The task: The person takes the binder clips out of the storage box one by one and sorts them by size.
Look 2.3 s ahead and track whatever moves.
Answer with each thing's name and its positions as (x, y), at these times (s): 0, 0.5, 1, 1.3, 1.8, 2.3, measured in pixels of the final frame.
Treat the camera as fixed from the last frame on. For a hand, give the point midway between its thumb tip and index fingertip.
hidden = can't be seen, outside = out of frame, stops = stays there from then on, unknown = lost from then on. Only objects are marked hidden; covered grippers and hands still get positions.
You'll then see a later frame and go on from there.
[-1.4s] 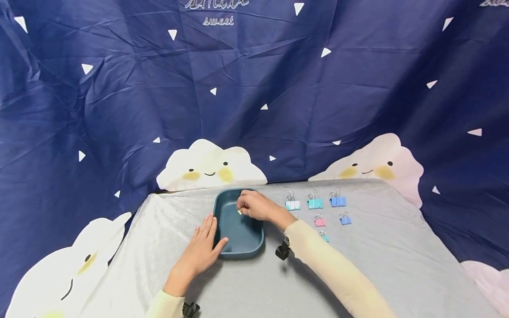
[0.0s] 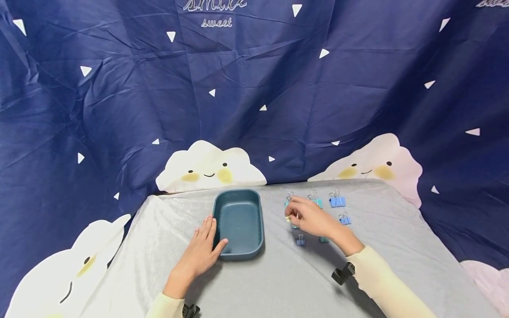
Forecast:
small yellow binder clip: (288, 218) (316, 221) (337, 228) (344, 232) (350, 237) (351, 237)
right hand: (295, 218) (322, 221) (343, 228) (350, 231) (356, 235) (356, 235)

